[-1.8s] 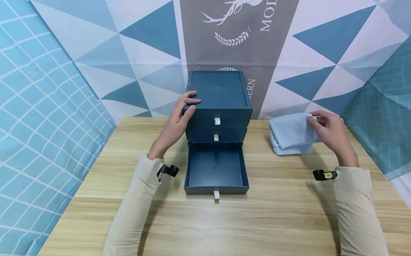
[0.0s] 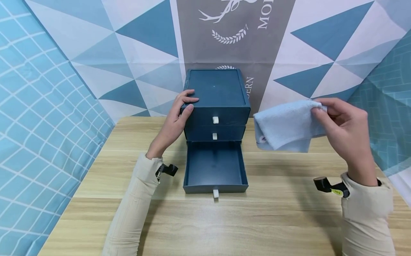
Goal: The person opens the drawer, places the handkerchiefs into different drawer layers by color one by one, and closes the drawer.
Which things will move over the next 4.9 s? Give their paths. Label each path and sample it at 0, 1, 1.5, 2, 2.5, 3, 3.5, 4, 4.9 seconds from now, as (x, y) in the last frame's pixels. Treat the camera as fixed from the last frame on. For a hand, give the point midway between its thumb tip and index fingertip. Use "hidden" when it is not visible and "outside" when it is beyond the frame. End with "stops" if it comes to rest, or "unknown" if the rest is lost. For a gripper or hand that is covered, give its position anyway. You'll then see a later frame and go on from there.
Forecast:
light blue handkerchief: (287, 126) (259, 139) (234, 148) (216, 157) (215, 159) (214, 164) stops
right hand: (312, 108) (284, 118) (255, 130) (231, 141) (225, 144) (220, 151) (219, 154) (229, 151) (221, 165)

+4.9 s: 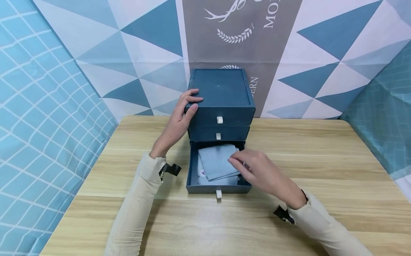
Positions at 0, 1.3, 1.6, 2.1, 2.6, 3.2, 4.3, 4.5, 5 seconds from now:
dark blue drawer with white tab: (218, 171) (218, 171) (218, 171) (217, 171) (219, 170) (220, 165) (218, 156) (218, 155) (217, 151)
right hand: (225, 166) (210, 217) (209, 211) (206, 206) (208, 201) (210, 190) (210, 172) (210, 170) (209, 163)

